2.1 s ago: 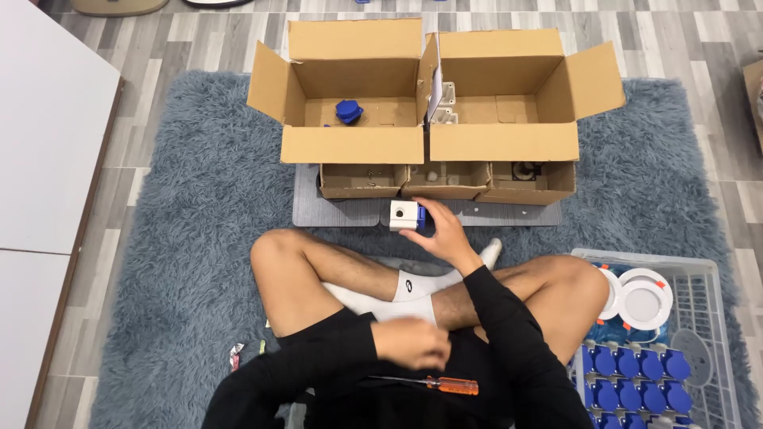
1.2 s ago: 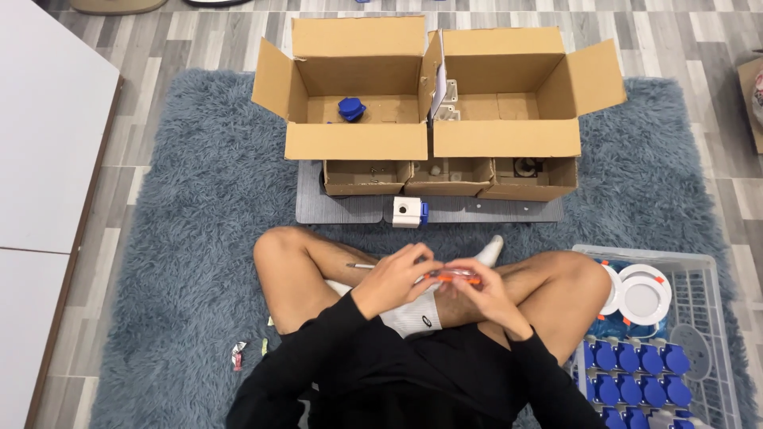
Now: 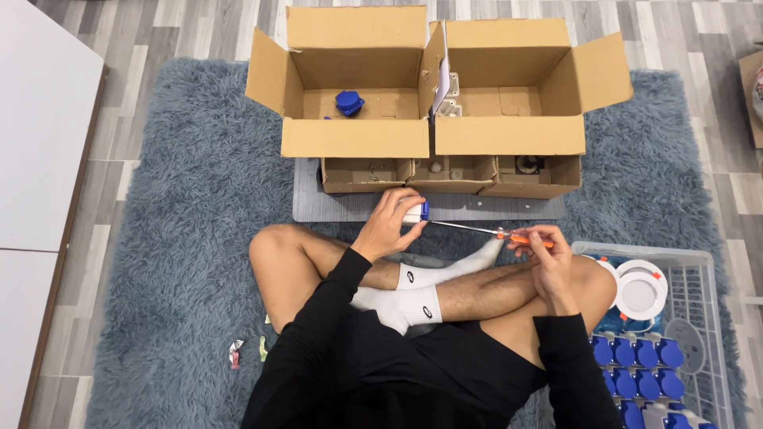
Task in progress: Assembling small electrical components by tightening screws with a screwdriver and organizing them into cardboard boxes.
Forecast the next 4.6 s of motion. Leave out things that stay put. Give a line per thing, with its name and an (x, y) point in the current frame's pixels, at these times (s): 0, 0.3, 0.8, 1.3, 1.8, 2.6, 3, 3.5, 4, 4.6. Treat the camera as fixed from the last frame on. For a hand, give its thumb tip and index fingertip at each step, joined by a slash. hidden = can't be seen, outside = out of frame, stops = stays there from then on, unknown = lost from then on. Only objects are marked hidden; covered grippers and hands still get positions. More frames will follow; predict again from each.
right hand: (537, 231)/(531, 227) (536, 230)/(531, 225) (523, 231)/(518, 230) (525, 227)/(515, 227) (529, 225)/(514, 223) (522, 228)/(515, 223) (531, 221)/(514, 219) (523, 223)/(513, 218) (519, 232)/(518, 218) (516, 239)/(520, 220)

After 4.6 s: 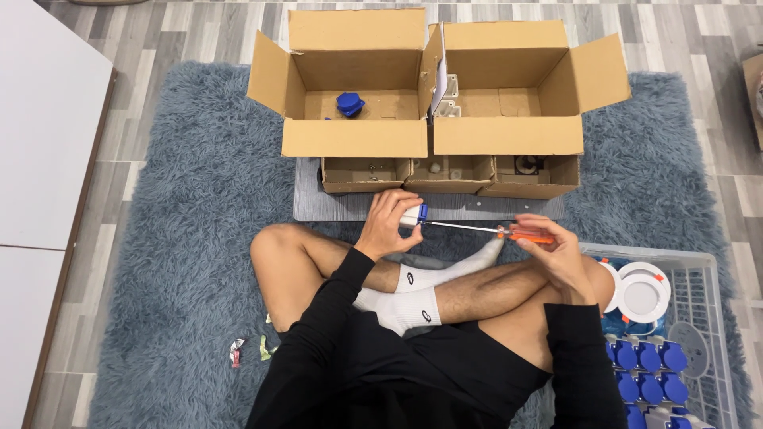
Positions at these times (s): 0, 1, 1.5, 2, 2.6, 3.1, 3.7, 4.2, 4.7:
left hand: (419, 225)/(422, 200) (419, 223)/(425, 198) (424, 219)/(426, 198) (395, 192)/(400, 188) (420, 227)/(420, 191) (411, 230)/(425, 210) (423, 222)/(422, 216) stops
right hand: (516, 240)/(520, 221) (522, 234)/(511, 229) (528, 238)/(525, 230) (538, 232)/(534, 225) (529, 234)/(526, 219) (538, 230)/(532, 224) (531, 230)/(526, 225) stops

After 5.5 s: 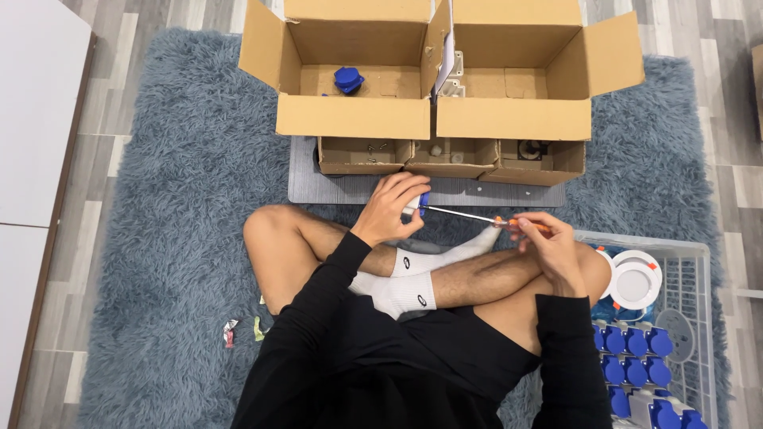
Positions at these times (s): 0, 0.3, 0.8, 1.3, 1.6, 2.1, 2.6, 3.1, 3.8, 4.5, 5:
orange-handled screwdriver: (492, 220) (492, 218) (493, 217) (496, 219) (496, 220) (496, 217) (498, 214) (498, 217) (500, 218) (511, 208) (509, 203)
left hand: (416, 212)/(429, 188) (416, 212)/(429, 189) (416, 212)/(430, 190) (419, 212)/(432, 190) (419, 211)/(432, 189) (420, 210)/(431, 189) (421, 210)/(430, 188) (420, 209)/(429, 188) (423, 208)/(431, 187) (412, 181)/(417, 176) (415, 197)/(413, 183)
right hand: (521, 220)/(517, 214) (515, 223)/(512, 212) (516, 227)/(520, 210) (524, 224)/(526, 211) (535, 206)/(514, 214) (518, 223)/(516, 208) (521, 225)/(525, 207) (521, 226)/(524, 214) (522, 230)/(523, 218) (539, 225)/(541, 212) (548, 221)/(545, 202)

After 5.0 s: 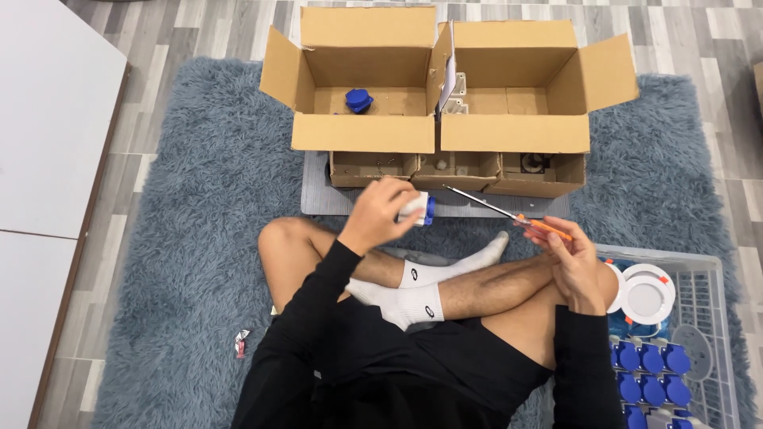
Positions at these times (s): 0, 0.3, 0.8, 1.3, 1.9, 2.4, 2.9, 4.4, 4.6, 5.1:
orange-handled screwdriver: (513, 216) (508, 222) (506, 231) (504, 235) (501, 238) (502, 232) (501, 234) (502, 235) (503, 239) (509, 240)
left hand: (419, 209)/(417, 196) (428, 224)/(424, 189) (430, 224)/(435, 208) (430, 221)/(432, 214) (429, 221)/(432, 211) (428, 222)/(433, 213) (427, 223)/(432, 215) (426, 223)/(432, 216) (427, 224)/(434, 216) (436, 218)/(440, 208)
right hand: (551, 233)/(548, 215) (555, 229)/(550, 219) (556, 234)/(550, 226) (551, 237)/(545, 230) (549, 241)/(541, 236) (530, 241)/(532, 230) (533, 236)/(531, 228) (530, 230)/(519, 232) (531, 237)/(523, 234) (542, 243)/(536, 238)

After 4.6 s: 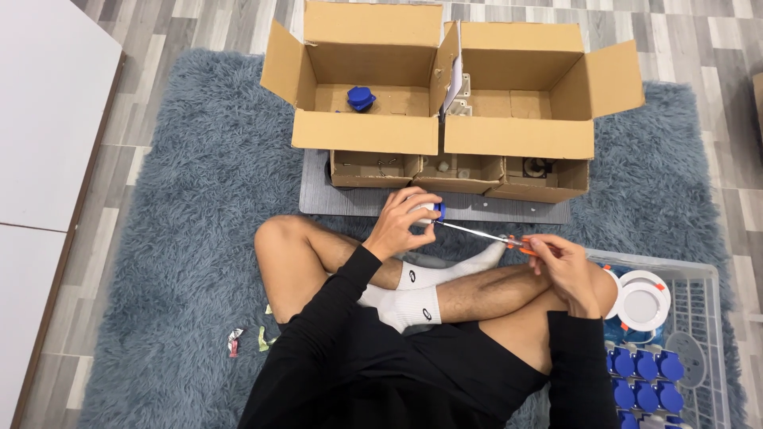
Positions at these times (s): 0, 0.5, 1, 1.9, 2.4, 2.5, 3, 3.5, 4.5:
left hand: (430, 225)/(438, 217) (440, 219)/(445, 209) (397, 177)/(403, 174) (435, 222)/(441, 196) (440, 223)/(438, 217) (439, 222)/(439, 215) (438, 222)/(442, 215) (436, 221)/(442, 217) (432, 224)/(443, 217)
right hand: (533, 240)/(526, 236) (545, 246)/(538, 240) (550, 245)/(545, 232) (557, 244)/(549, 235) (553, 249)/(545, 241) (552, 248)/(545, 240) (541, 236)/(534, 232) (539, 233)/(526, 236) (525, 246)/(525, 230)

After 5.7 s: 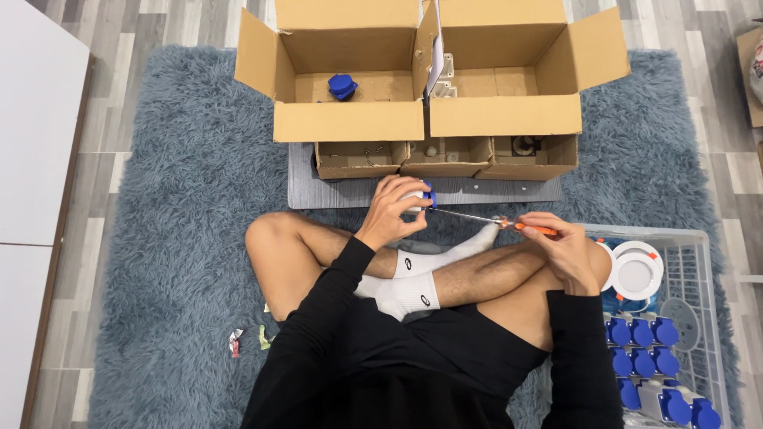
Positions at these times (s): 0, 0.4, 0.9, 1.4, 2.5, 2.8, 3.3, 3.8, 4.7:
orange-handled screwdriver: (498, 222) (505, 224) (488, 252) (431, 348) (430, 355) stops
white socket housing: (415, 198) (414, 200) (409, 194) (409, 194) (415, 200) (417, 193) (419, 183) stops
blue socket cover: (430, 199) (427, 200) (429, 195) (429, 195) (427, 202) (422, 196) (410, 223) (406, 221) (492, 236)
black rubber gasket: hidden hidden hidden hidden hidden hidden hidden (443, 227) (544, 123)
left hand: (422, 211)/(431, 204) (430, 206)/(434, 192) (386, 185)/(390, 183) (369, 173)/(365, 173) (428, 222)/(440, 191) (428, 215)/(437, 185) (425, 246)/(419, 221) (423, 245)/(416, 220) (502, 257)/(480, 230)
right hand: (523, 227)/(524, 219) (532, 234)/(533, 224) (510, 258)/(509, 252) (456, 354)/(447, 346) (431, 355)/(429, 342) (436, 290)/(429, 274) (438, 222)/(431, 209) (456, 215)/(450, 216) (542, 119)/(545, 120)

